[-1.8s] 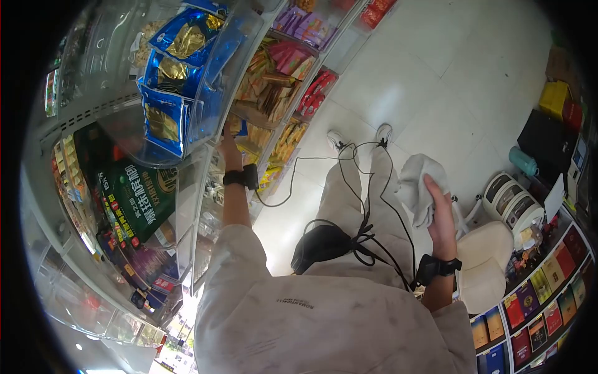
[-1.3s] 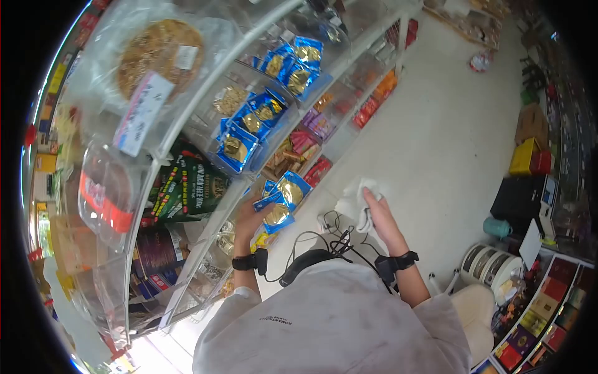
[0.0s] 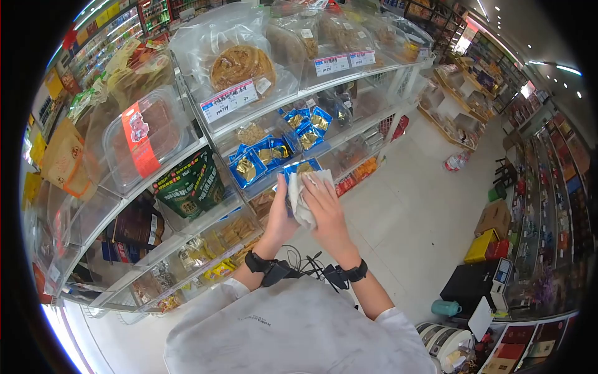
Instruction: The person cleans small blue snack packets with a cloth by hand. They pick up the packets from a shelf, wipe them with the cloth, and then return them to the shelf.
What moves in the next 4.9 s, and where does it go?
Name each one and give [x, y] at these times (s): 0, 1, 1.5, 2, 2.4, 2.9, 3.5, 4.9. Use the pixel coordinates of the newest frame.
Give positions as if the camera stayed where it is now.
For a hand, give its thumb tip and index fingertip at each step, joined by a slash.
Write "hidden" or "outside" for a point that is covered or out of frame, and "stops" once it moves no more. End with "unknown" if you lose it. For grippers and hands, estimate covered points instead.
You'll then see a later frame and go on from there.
white cleaning cloth: [305, 194] [291, 178] [262, 190] [313, 152] [348, 145] [341, 104] [296, 157] [319, 154]
blue and gold snack packet: [303, 172] [276, 201] [263, 176] [308, 172] [334, 154] [331, 100] hidden hidden
blue and gold snack packet: hidden hidden hidden hidden [321, 169] [293, 180] [283, 149] [290, 172]
blue and gold snack packet: hidden hidden hidden hidden [312, 153] [275, 168] [262, 148] [269, 172]
left hand: [283, 178]/[302, 176] [263, 193]/[270, 194] [252, 182]/[260, 179] [307, 168]/[306, 166] [325, 152]/[318, 153] [287, 170]/[285, 168] [269, 154]/[282, 147] [273, 166]/[284, 167]
right hand: [314, 209]/[314, 188] [291, 178]/[286, 178] [271, 195]/[278, 175] [309, 154]/[311, 148] [344, 148]/[342, 145] [334, 105]/[338, 102] [298, 175]/[287, 158] [308, 182]/[303, 164]

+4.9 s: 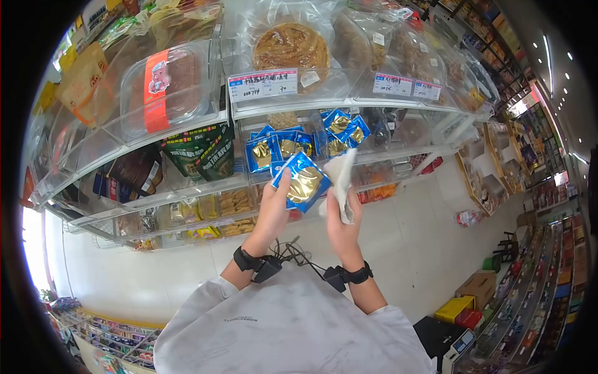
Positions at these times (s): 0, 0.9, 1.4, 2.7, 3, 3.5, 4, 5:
white cleaning cloth: [341, 180] [384, 134] [276, 175] [357, 178] [354, 182] [348, 159] [371, 193] [391, 226]
blue and gold snack packet: [304, 183] [375, 119] hidden hidden hidden hidden hidden hidden
blue and gold snack packet: [281, 175] [260, 190] hidden [334, 181] [335, 166] [333, 130] hidden hidden
left hand: [288, 171]/[300, 174] [254, 180]/[260, 178] [261, 168]/[282, 160] [326, 177]/[332, 166] [295, 170]/[296, 153] [262, 252]/[257, 236] [288, 302]/[290, 316] [288, 205]/[289, 208]
right hand: [317, 204]/[320, 182] [368, 141]/[374, 134] [272, 194]/[271, 170] [361, 171]/[348, 165] [348, 176]/[353, 170] [345, 154]/[344, 151] [368, 186]/[364, 182] [395, 221]/[394, 216]

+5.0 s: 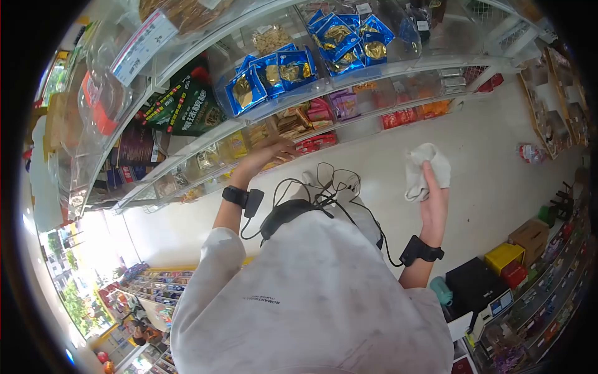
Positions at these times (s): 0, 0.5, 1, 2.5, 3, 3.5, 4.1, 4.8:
white cleaning cloth: [425, 170] [392, 198] [344, 214] [330, 192] [320, 165] [321, 113] [352, 131] [357, 120]
blue and gold snack packet: hidden hidden hidden [257, 158] [289, 153] [307, 166] [310, 134] [331, 156]
left hand: [285, 144]/[293, 146] [241, 132]/[242, 130] [233, 129]/[231, 127] [259, 155]/[255, 154] [272, 130]/[302, 130] [294, 128]/[334, 122] [294, 123]/[310, 105] [301, 120]/[351, 115]
right hand: [430, 164]/[432, 154] [402, 194]/[405, 188] [352, 212]/[354, 210] [336, 191]/[339, 186] [303, 155]/[311, 151] [312, 126]/[326, 103] [359, 115]/[340, 99] [338, 130]/[353, 104]

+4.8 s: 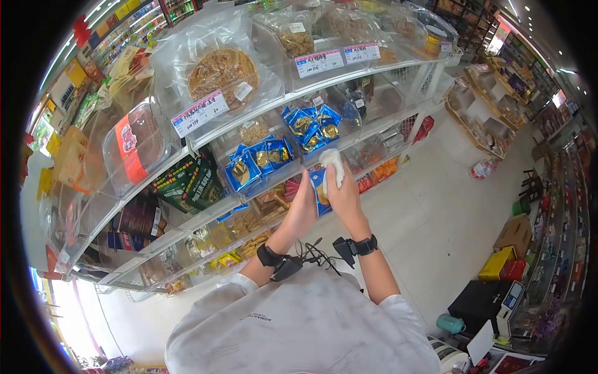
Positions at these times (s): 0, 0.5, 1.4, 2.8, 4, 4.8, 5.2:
white cleaning cloth: [332, 166] [351, 188] [344, 204] [360, 211] [333, 272] [331, 246] [307, 199]
blue and gold snack packet: hidden hidden hidden hidden [230, 216] [241, 224] [278, 208]
left hand: [301, 169]/[327, 166] [307, 168]/[324, 167] [316, 190]/[317, 198] [230, 226]/[239, 225] [225, 216]/[223, 214] [235, 224]/[231, 221] [260, 218]/[264, 210]
right hand: [322, 173]/[327, 160] [346, 180]/[340, 178] [337, 201]/[335, 204] [357, 197]/[359, 197] [335, 265]/[336, 268] [337, 238]/[334, 241] [310, 208]/[305, 206]

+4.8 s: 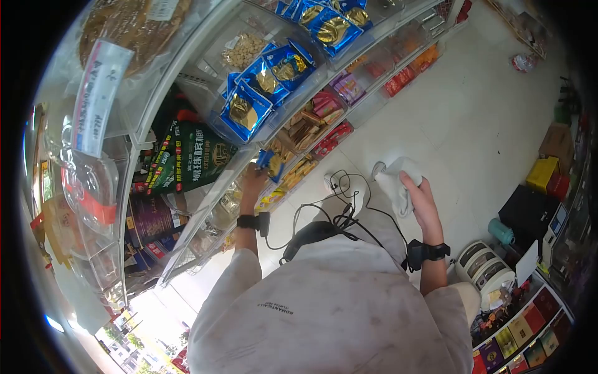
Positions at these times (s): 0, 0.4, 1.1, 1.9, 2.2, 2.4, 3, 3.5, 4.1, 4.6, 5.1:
white cleaning cloth: [397, 182] [361, 138] [401, 132] [372, 158] [440, 87] [306, 136] [397, 143] [344, 116] [394, 100] [389, 141] [437, 120]
blue and gold snack packet: [271, 165] [316, 168] [259, 125] [268, 123] [296, 124] [308, 126] [345, 133] [350, 167] [349, 127] [379, 129] [404, 131]
left hand: [263, 168]/[258, 165] [291, 190]/[294, 181] [242, 162]/[237, 147] [247, 140]/[268, 138] [259, 133]/[281, 122] [257, 116]/[290, 99] [312, 127]/[298, 91] [330, 130]/[359, 109] [333, 126]/[333, 93] [363, 113]/[379, 100] [393, 123]/[398, 109]
right hand: [404, 172]/[399, 172] [372, 155]/[359, 147] [439, 119]/[404, 96] [380, 126]/[369, 115] [415, 108]/[403, 90] [294, 184]/[291, 117] [363, 158]/[362, 121] [360, 139]/[356, 95] [386, 110]/[363, 97] [382, 183]/[390, 125] [434, 120]/[415, 98]

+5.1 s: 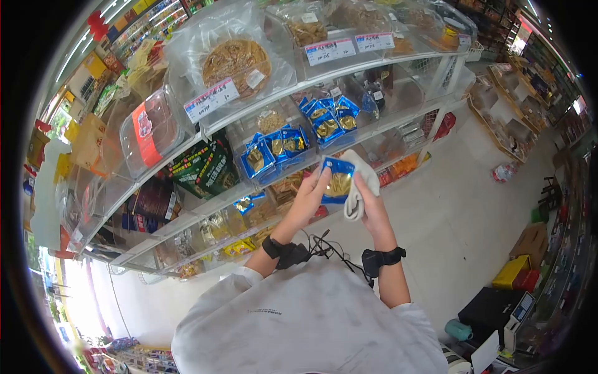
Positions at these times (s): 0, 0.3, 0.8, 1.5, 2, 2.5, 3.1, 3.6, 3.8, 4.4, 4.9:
white cleaning cloth: [360, 180] [349, 182] [314, 152] [288, 147] [357, 219] [346, 265] [329, 242] [245, 180] [279, 177] [256, 173] [231, 166]
blue and gold snack packet: [337, 181] [324, 184] [292, 147] [278, 123] hidden hidden hidden hidden hidden hidden hidden
blue and gold snack packet: hidden hidden hidden hidden [246, 209] [249, 208] [265, 220] [271, 179] [262, 187] [243, 189] [227, 190]
left hand: [328, 171]/[337, 170] [320, 185]/[322, 185] [261, 205]/[269, 206] [234, 208]/[240, 206] [236, 211]/[238, 213] [247, 201]/[244, 202] [262, 212]/[264, 211] [234, 173]/[258, 169] [253, 180]/[267, 181] [230, 166]/[249, 158] [215, 173]/[233, 165]
right hand: [355, 177]/[351, 168] [333, 179]/[336, 175] [294, 155]/[304, 151] [286, 152]/[293, 148] [358, 206]/[364, 206] [355, 260]/[357, 262] [336, 235]/[333, 234] [239, 201]/[247, 178] [274, 170]/[282, 165] [257, 185]/[258, 169] [227, 181]/[234, 165]

